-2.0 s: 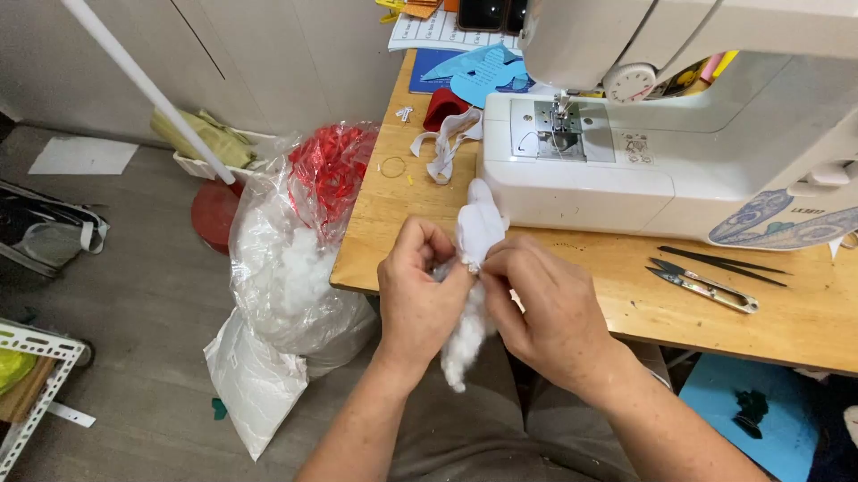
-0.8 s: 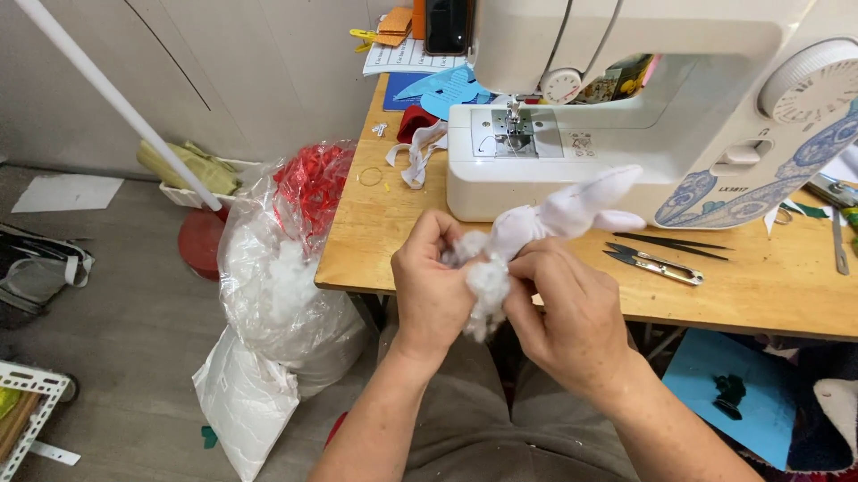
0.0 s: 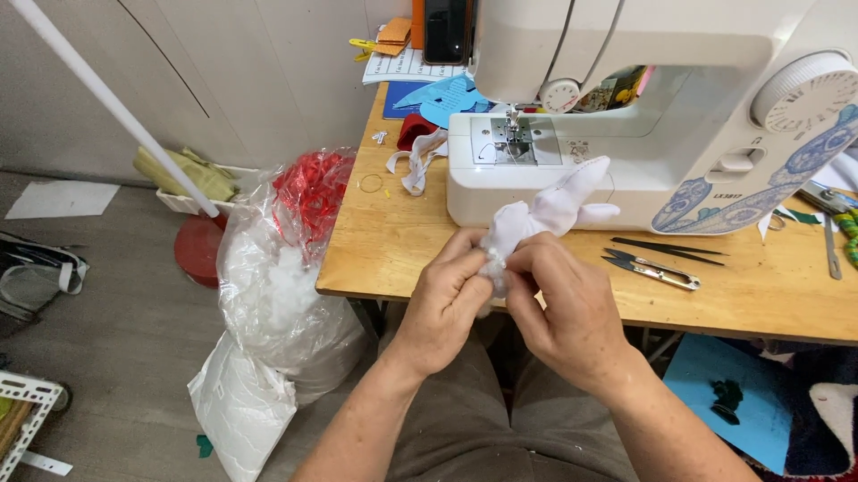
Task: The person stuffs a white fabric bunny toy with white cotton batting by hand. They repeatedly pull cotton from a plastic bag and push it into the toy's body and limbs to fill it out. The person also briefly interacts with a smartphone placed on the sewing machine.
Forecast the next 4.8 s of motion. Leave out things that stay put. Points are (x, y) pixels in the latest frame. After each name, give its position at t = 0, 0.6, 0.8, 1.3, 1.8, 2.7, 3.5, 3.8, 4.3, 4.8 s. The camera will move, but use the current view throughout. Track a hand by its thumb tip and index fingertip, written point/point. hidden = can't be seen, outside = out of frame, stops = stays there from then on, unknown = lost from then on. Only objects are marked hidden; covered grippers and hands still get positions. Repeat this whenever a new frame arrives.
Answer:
white fabric bunny toy: (543, 214) (553, 220) (564, 211) (537, 221) (559, 209) (543, 215) (528, 222) (546, 209) (531, 222) (528, 225)
wad of white cotton batting: (492, 274) (482, 272) (502, 269) (466, 256) (511, 275) (503, 271) (464, 268) (504, 279) (492, 292) (478, 291)
left hand: (493, 275)/(515, 291) (489, 279)/(502, 256) (495, 298)/(521, 280) (485, 264)/(472, 220) (495, 295)/(529, 262) (498, 285)/(514, 262) (485, 269)/(476, 256) (490, 284)/(517, 262) (504, 266)/(513, 269) (475, 265)/(464, 255)
right hand: (510, 270)/(508, 273) (515, 268)/(515, 272) (529, 261)/(529, 265) (507, 278)/(507, 284) (537, 260)/(537, 263) (525, 267)/(524, 268) (502, 281)/(503, 283) (525, 266)/(527, 267) (512, 275)/(515, 278) (499, 286)/(497, 290)

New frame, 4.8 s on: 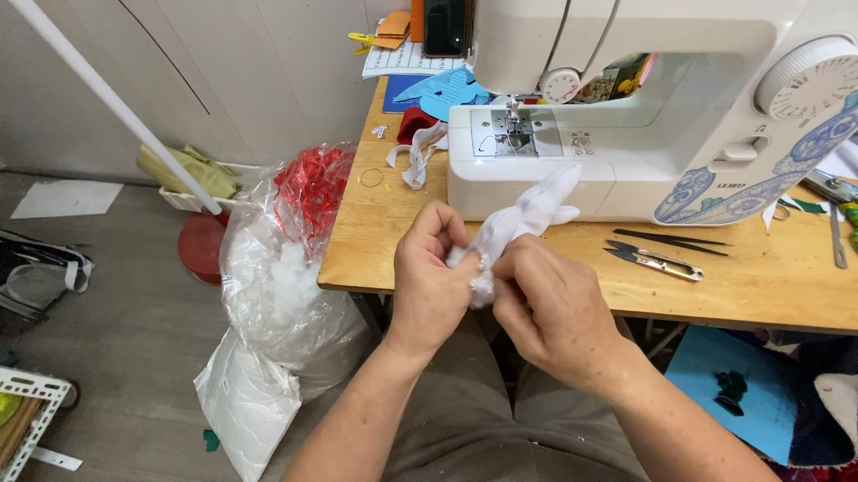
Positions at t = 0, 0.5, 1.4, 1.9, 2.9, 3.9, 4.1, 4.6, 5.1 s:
white fabric bunny toy: (527, 216) (541, 205) (573, 238) (561, 245) (567, 232) (572, 224) (557, 234) (557, 236) (567, 231)
wad of white cotton batting: (477, 283) (496, 263) (541, 310) (510, 297) (499, 279) (546, 272) (541, 273) (527, 276) (538, 274)
left hand: (475, 256)/(463, 246) (490, 300)/(515, 261) (527, 310)/(539, 267) (534, 311)/(532, 299) (544, 270)/(539, 259) (523, 302)/(548, 268) (516, 312)/(534, 280) (532, 276)/(521, 274) (530, 300)/(534, 284)
right hand: (499, 277)/(496, 281) (512, 262)/(512, 271) (573, 234)/(543, 208) (569, 243)/(542, 215) (618, 204)/(598, 176) (571, 225)/(546, 208) (546, 236)/(512, 238) (567, 231)/(540, 199) (575, 222)/(530, 227)

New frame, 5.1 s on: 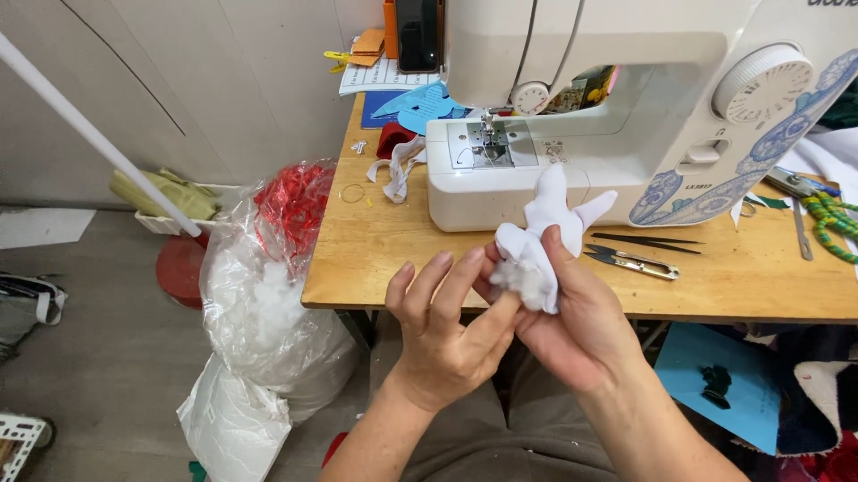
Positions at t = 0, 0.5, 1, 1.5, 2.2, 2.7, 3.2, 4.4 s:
white fabric bunny toy: (546, 238) (541, 239) (528, 241) (546, 243) (552, 258) (570, 260) (554, 265) (460, 251)
wad of white cotton batting: (520, 281) (508, 273) (487, 277) (516, 274) hidden hidden hidden hidden
left hand: (514, 307)/(517, 291) (519, 282)/(505, 294) (495, 263)/(464, 273) (511, 296)/(519, 287) (539, 305)/(539, 302) (533, 305)/(547, 292) (525, 346)/(521, 334) (432, 237)/(438, 211)
right hand: (553, 228)/(510, 236) (538, 244)/(486, 245) (528, 251)/(477, 252) (552, 241)/(487, 241) (579, 233)/(547, 212) (602, 231)/(559, 201) (545, 271)/(525, 238) (562, 298)/(544, 305)

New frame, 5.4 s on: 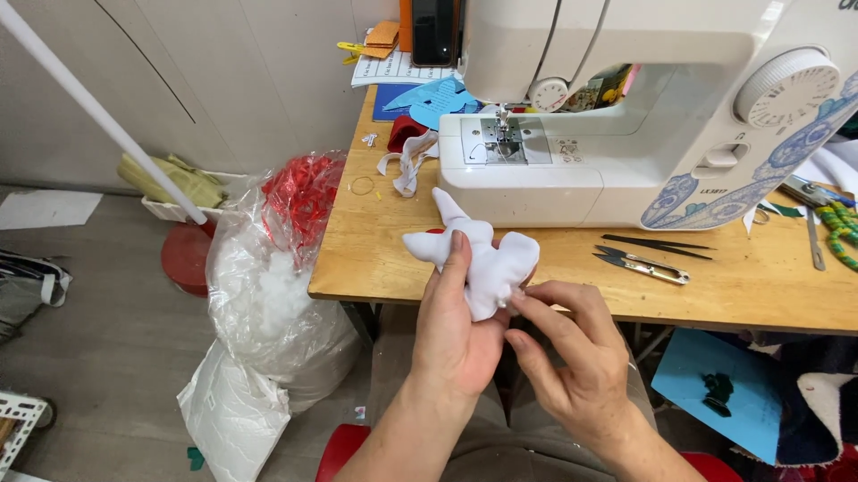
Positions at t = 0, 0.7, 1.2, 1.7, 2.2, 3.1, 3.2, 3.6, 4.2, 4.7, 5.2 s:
white fabric bunny toy: (480, 258) (496, 250) (501, 248) (520, 271) (536, 260) (562, 264) (552, 267) (596, 247) (589, 248) (595, 240) (571, 250)
left hand: (453, 235)/(477, 230) (504, 249)/(519, 248) (529, 267)/(528, 239) (496, 237)/(497, 238) (535, 274)/(529, 225) (554, 297)/(530, 254) (547, 287)/(505, 258) (546, 311)/(555, 297) (549, 328)/(575, 284) (538, 298)/(584, 249) (565, 278)/(553, 229)
right hand: (515, 330)/(516, 294) (512, 323)/(504, 302) (524, 312)/(526, 318) (518, 320)/(518, 285) (586, 272)/(576, 350) (598, 235)/(554, 211) (581, 251)/(547, 221) (625, 224)/(596, 199) (616, 228)/(578, 208) (595, 242)/(587, 207) (609, 227)/(581, 204)

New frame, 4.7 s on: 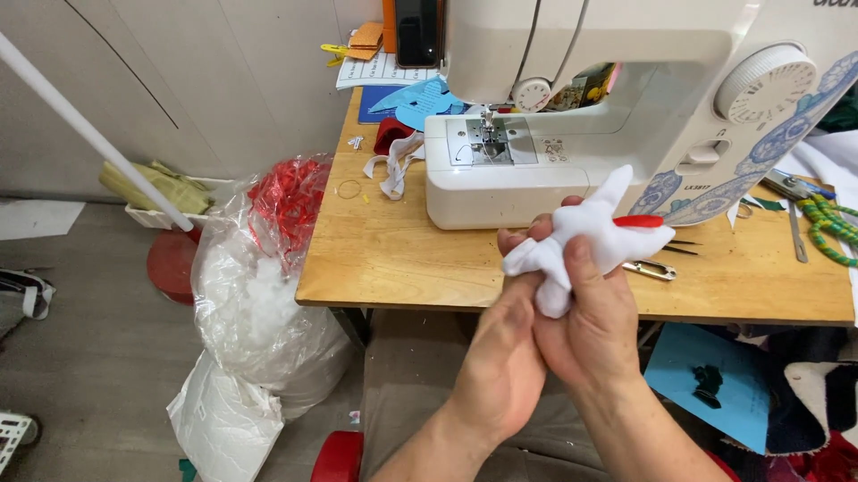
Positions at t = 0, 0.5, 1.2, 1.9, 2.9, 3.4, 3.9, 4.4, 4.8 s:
white fabric bunny toy: (579, 242) (556, 252) (548, 244) (542, 270) (539, 256) (582, 276) (565, 262) (584, 276) (579, 273)
left hand: (523, 303)/(569, 251) (550, 281)/(538, 232) (543, 282)/(563, 285) (533, 269)/(552, 253) (546, 281)/(537, 272) (561, 331)/(575, 246) (571, 324)/(588, 276) (574, 326)/(565, 264) (569, 319)/(549, 258)
right hand: (579, 244)/(571, 208) (592, 229)/(565, 206) (570, 247)/(551, 214) (528, 281)/(524, 243) (558, 247)/(528, 231) (611, 263)/(571, 246) (590, 245)/(554, 233) (623, 241)/(557, 254) (617, 246)/(551, 250)

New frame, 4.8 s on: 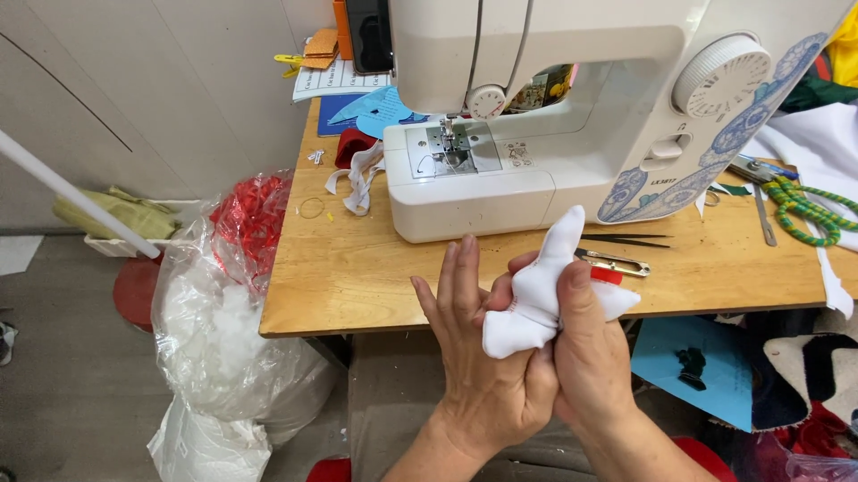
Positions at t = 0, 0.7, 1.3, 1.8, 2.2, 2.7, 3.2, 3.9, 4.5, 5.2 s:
white fabric bunny toy: (547, 295) (543, 304) (570, 290) (554, 293) (530, 286) (532, 251) (523, 237) (550, 234) (559, 241) (521, 259)
left hand: (540, 344)/(515, 280) (533, 371)/(518, 303) (537, 323)/(538, 315) (529, 324)/(515, 331) (524, 320)/(502, 324) (533, 293)/(529, 277) (513, 262)/(491, 261) (552, 271)/(550, 235) (493, 255)/(488, 250) (370, 97)/(372, 86)
right hand: (582, 266)/(517, 269) (593, 275)/(543, 260) (624, 267)/(581, 251) (590, 268)/(551, 254) (567, 263)/(526, 248) (554, 230)/(512, 229) (555, 221)/(519, 217) (567, 214)/(524, 225) (567, 223)/(566, 253) (520, 239)/(519, 237)

